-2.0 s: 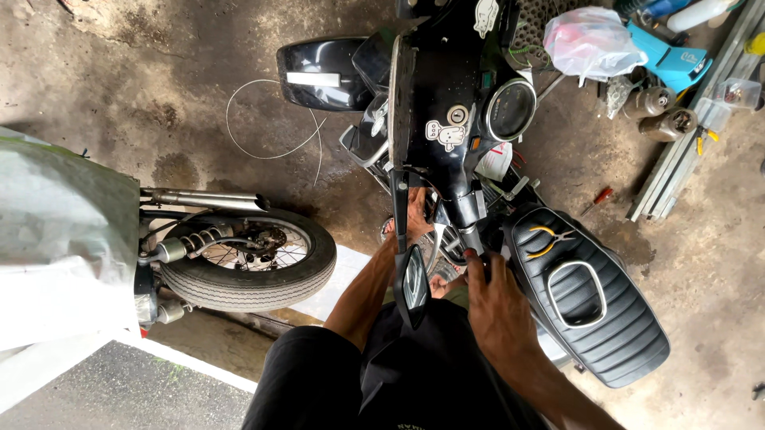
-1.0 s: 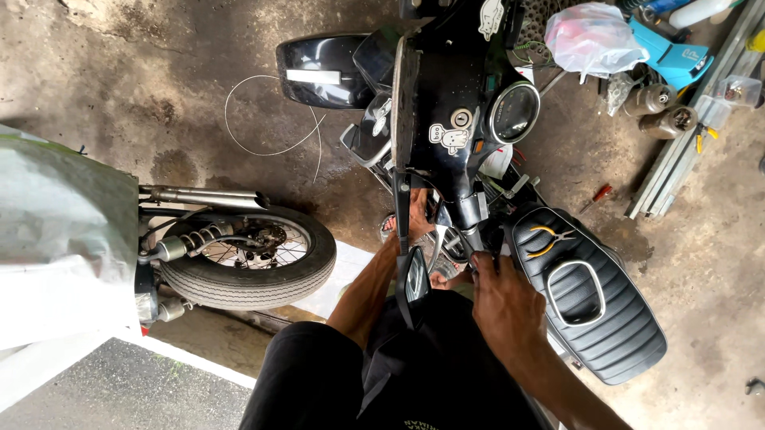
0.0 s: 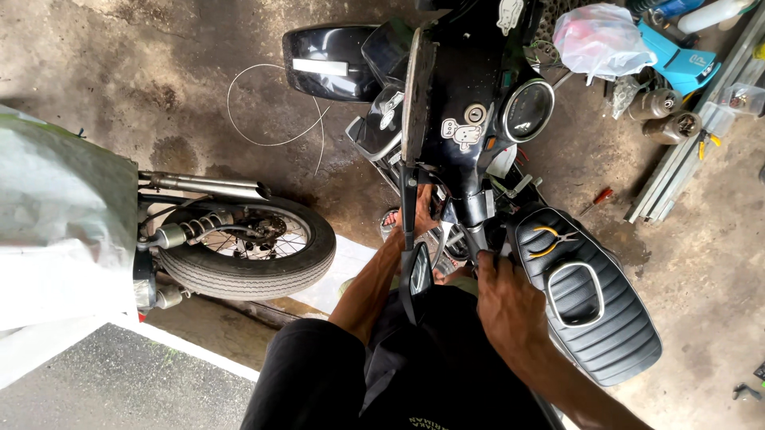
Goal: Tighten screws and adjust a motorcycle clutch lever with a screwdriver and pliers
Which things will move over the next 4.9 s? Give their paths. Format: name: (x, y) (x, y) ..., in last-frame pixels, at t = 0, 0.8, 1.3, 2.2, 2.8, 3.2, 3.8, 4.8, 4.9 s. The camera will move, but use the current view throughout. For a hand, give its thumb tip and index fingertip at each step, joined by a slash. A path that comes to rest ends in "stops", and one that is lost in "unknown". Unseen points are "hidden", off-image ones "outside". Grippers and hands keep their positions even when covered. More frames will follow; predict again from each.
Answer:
red-handled screwdriver: (506, 248) (483, 244) (480, 242) (473, 234) hidden hidden hidden (488, 257) (484, 255)
right hand: (480, 269)/(489, 260) (483, 266)/(488, 251) (486, 263)/(485, 250) (479, 251)/(485, 242) (429, 252)/(479, 237) (439, 247)/(482, 234) (443, 249)/(487, 235) (491, 275)/(490, 255) (483, 271)/(481, 250)

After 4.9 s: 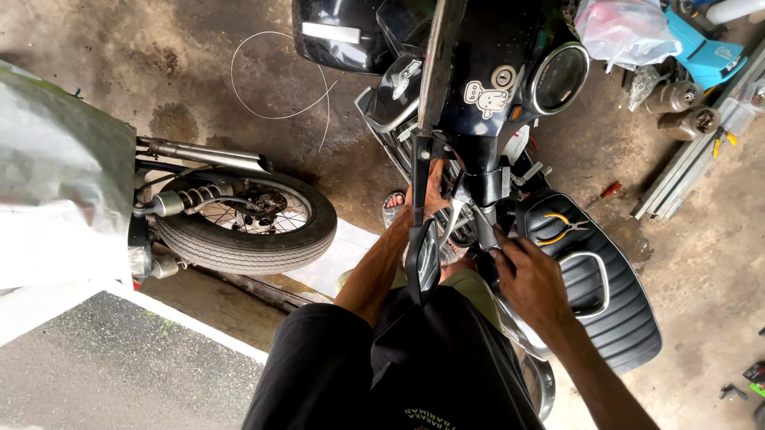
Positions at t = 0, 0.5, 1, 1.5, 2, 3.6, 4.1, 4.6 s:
red-handled screwdriver: (496, 238) (495, 229) (502, 233) (503, 236) (515, 233) (491, 232) hidden hidden
left hand: (449, 203)/(444, 162) (450, 200)/(453, 164) (451, 201)/(451, 163) (451, 202)/(444, 161) (450, 200)/(443, 158) (440, 184)/(442, 154) (400, 237)/(386, 210) (399, 239)/(385, 213)
right hand: (494, 254)/(493, 233) (496, 251)/(494, 235) (510, 266)/(510, 236) (507, 265)/(504, 248) (500, 253)/(499, 234) (491, 246)/(504, 248) (446, 228)/(509, 220) (461, 235)/(511, 218)

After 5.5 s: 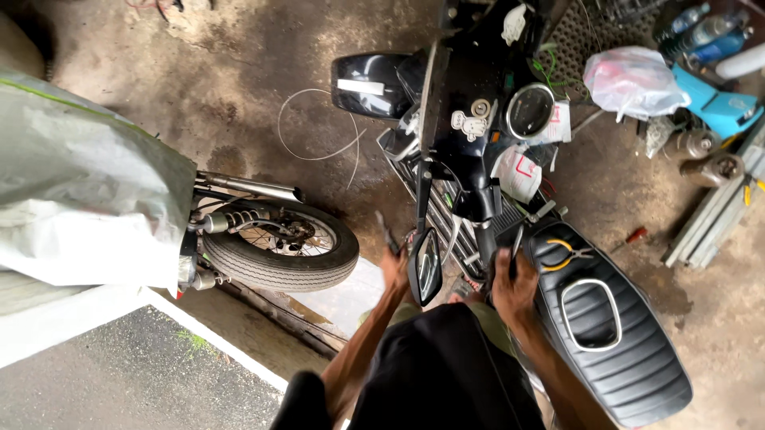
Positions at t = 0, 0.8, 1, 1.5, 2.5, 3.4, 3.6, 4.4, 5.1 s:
red-handled screwdriver: (514, 254) (506, 191) (499, 196) (445, 208) (556, 77) (558, 79) (560, 79) (556, 83) (563, 78)
black motorcycle handlebar with mirrors: (479, 100) (479, 87) (480, 87) (478, 96) (516, 54) (520, 53) (525, 51) (524, 53) (530, 40)
left hand: (407, 242)/(405, 248) (520, 257)/(459, 239) (500, 236)/(449, 229) (479, 234)/(455, 218) (392, 44)/outside (388, 50)/outside (393, 41)/outside (393, 83)/(387, 85) (402, 58)/(403, 59)
right hand: (500, 249)/(500, 267) (481, 201)/(493, 213) (478, 205)/(494, 216) (434, 220)/(446, 219) (532, 83)/(541, 102) (532, 88)/(542, 109) (532, 87)/(539, 107) (525, 89)/(540, 111) (533, 84)/(543, 109)

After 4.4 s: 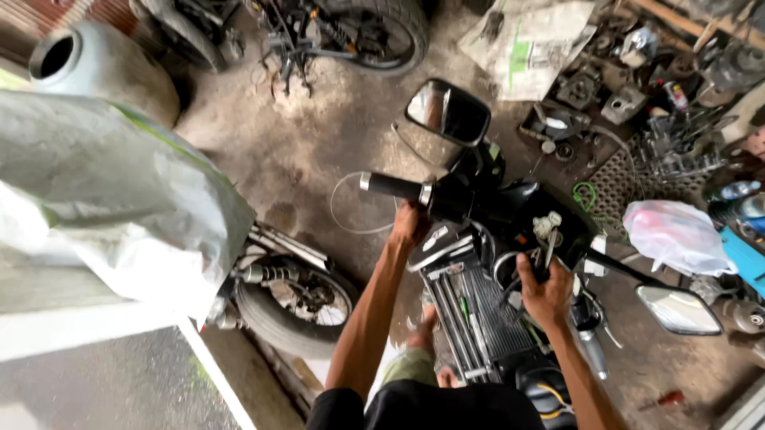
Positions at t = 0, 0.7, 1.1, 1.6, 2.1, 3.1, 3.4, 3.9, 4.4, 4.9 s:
red-handled screwdriver: (546, 257) (552, 258) (539, 282) (564, 332) (601, 349) (545, 330) (564, 383) outside outside outside
black motorcycle handlebar with mirrors: (526, 223) (529, 217) (536, 222) (546, 237) stops
left hand: (424, 209)/(420, 208) (431, 198)/(433, 198) (428, 238)/(429, 238) (553, 307)/(542, 301) (502, 329)/(493, 310) (517, 328)/(510, 307) (505, 358)/(498, 328) (516, 364)/(506, 331) (502, 360)/(493, 327) (421, 212)/(429, 158)
right hand: (519, 255)/(531, 275) (524, 254)/(532, 275) (521, 277)/(523, 297) (552, 334)/(554, 338) (582, 359)/(577, 346) (539, 338)/(538, 333) (557, 388)/(564, 382) outside outside (574, 335)/(614, 314)

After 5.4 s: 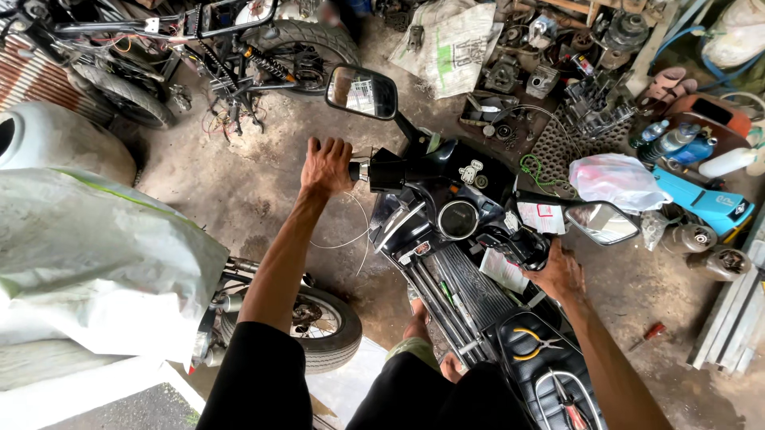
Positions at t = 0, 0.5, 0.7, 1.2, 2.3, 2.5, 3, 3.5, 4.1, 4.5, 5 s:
black motorcycle handlebar with mirrors: (464, 182) (465, 182) (464, 184) (466, 178) (547, 271) stops
left hand: (351, 169)/(349, 153) (356, 172)/(353, 148) (355, 167)/(350, 153) (364, 183)/(356, 147) outside outside outside outside outside outside outside
right hand: (521, 271)/(548, 247) (521, 270)/(546, 249) (518, 267)/(544, 249) (528, 269)/(564, 244) outside outside outside outside outside outside outside

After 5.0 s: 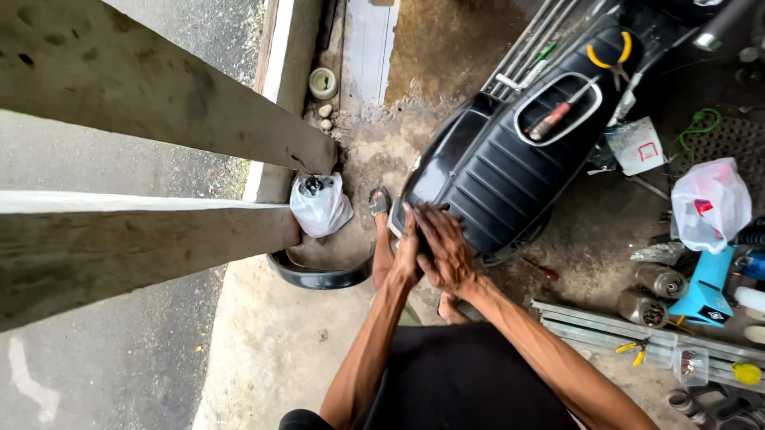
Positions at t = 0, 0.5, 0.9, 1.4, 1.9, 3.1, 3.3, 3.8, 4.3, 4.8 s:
thin steel cable end: hidden hidden hidden hidden hidden (493, 267) (491, 262) (474, 256) (469, 266) (488, 263)
left hand: (416, 222)/(419, 217) (420, 288)/(444, 281) (445, 313)/(448, 314) (469, 322)/(464, 320) (480, 277)/(476, 274) (491, 276)/(489, 272) (484, 276)/(483, 271) (480, 270)/(467, 276) (473, 268)/(451, 277) (483, 263)/(479, 257)
right hand: (419, 255)/(416, 209) (457, 330)/(455, 280) (447, 336)/(441, 316) (481, 327)/(491, 328) (495, 266)/(497, 261) (496, 256)/(494, 256) (497, 258)/(495, 256) (487, 256)/(487, 250) (489, 255)/(488, 250) (492, 262)/(491, 258)

